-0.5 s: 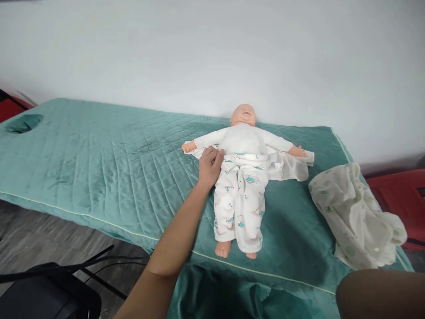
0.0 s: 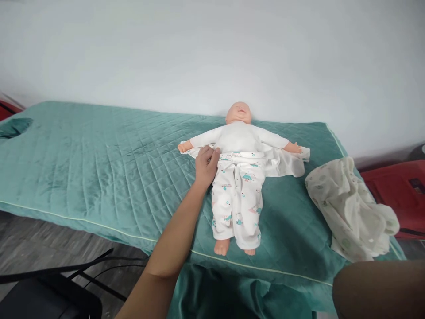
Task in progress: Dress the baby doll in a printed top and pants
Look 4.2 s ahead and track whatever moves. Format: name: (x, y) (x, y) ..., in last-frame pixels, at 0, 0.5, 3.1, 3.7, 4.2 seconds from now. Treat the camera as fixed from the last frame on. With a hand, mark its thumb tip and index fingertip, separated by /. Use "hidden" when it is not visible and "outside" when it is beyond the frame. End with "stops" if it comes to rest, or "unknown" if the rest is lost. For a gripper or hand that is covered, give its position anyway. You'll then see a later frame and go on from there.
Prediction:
white pants with teal print: (238, 195) (238, 195) (238, 198) (238, 204) (237, 203)
left hand: (219, 149)/(213, 163) (221, 151)/(218, 159) (223, 153)/(221, 158) (236, 171)/(228, 166) (228, 173)/(221, 174)

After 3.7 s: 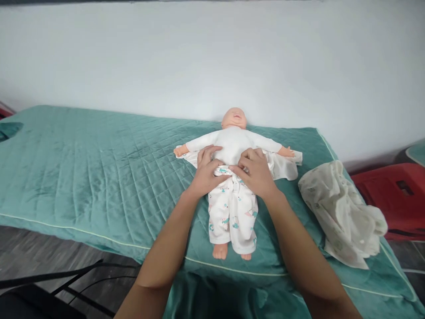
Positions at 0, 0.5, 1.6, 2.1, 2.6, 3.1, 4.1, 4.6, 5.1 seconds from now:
white pants with teal print: (233, 208) (233, 207) (232, 211) (233, 224) (235, 226) (234, 221) outside hidden hidden
left hand: (231, 175)/(223, 170) (223, 177)/(216, 178) (206, 195)/(211, 189) (210, 220)/(215, 205) (234, 264)/(227, 219) (235, 246)/(227, 212) outside/(197, 310) unknown
right hand: (229, 167)/(240, 172) (239, 170)/(248, 180) (248, 192)/(254, 191) (244, 217)/(253, 214) (243, 213)/(248, 211) (238, 259)/(243, 225) unknown

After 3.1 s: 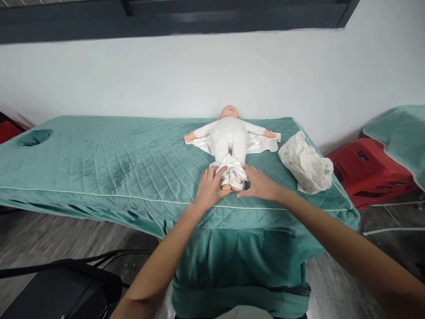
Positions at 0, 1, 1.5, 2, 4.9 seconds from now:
white pants with teal print: (232, 174) (237, 183) (265, 177) (242, 142) (202, 175)
white baby top: (262, 143) hidden hidden hidden (227, 145)
left hand: (234, 191)/(227, 169) (211, 186)/(215, 167) (234, 137)/(225, 135) (176, 58)/(183, 84) (201, 162)/(204, 160)
right hand: (236, 194)/(238, 176) (251, 151)/(257, 164) (250, 129)/(267, 140) (267, 81)/(272, 108) (222, 134)/(224, 136)

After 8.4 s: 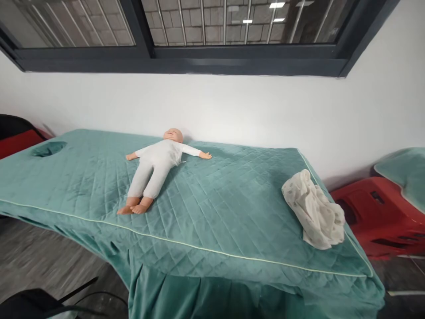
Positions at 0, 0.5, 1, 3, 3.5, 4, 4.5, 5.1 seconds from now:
cream printed baby top: (307, 202) (307, 202) (301, 194) (243, 190) (245, 191) (245, 189) (241, 182) (239, 170)
cream printed baby pants: (327, 225) (327, 225) (319, 229) hidden (332, 216) (329, 220) stops

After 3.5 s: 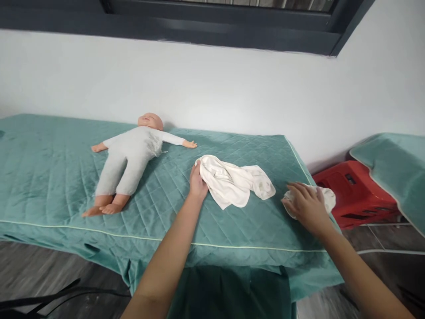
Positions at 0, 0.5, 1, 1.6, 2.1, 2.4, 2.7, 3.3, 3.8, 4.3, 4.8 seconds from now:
cream printed baby top: (232, 181) (233, 179) (228, 172) (225, 159) (237, 183) (227, 183) (225, 182) (229, 171) stops
left hand: (203, 160)/(205, 162) (204, 157)/(207, 159) (226, 143)/(226, 143) (167, 135)/(177, 125) (189, 155)/(191, 150) (208, 166)/(214, 162) (212, 163)/(208, 157) (218, 153)/(212, 146) (218, 153)/(212, 148) (220, 163)/(220, 159) (178, 166)/(179, 162)
right hand: (287, 199)/(287, 187) (306, 223)/(293, 220) (229, 155)/(230, 142) (275, 149)/(263, 140) (278, 159)/(272, 158) (243, 169)/(236, 161) (228, 165)/(236, 158) (233, 155)/(242, 145) (231, 155)/(240, 149) (231, 156)/(239, 150) (216, 164)/(218, 155)

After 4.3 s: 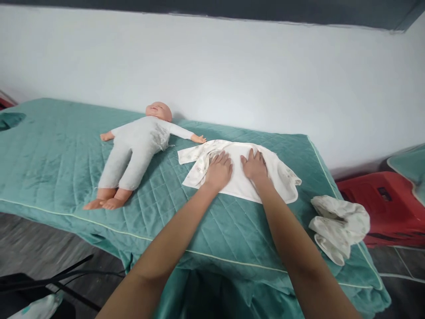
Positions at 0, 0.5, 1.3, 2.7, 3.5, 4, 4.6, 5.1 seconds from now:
cream printed baby top: (239, 171) (238, 171) (244, 171) (248, 171) (242, 172) stops
left hand: (230, 164)/(231, 159) (185, 163)/(186, 158) (175, 151)/(181, 145) (207, 186)/(212, 184) (202, 179)/(204, 179) (211, 179)/(209, 186) (248, 194)/(251, 181) (247, 194)/(250, 189)
right hand: (243, 157)/(253, 150) (226, 165)/(229, 154) (223, 154)/(223, 147) (228, 155)/(232, 153) (213, 155)/(209, 148) unknown

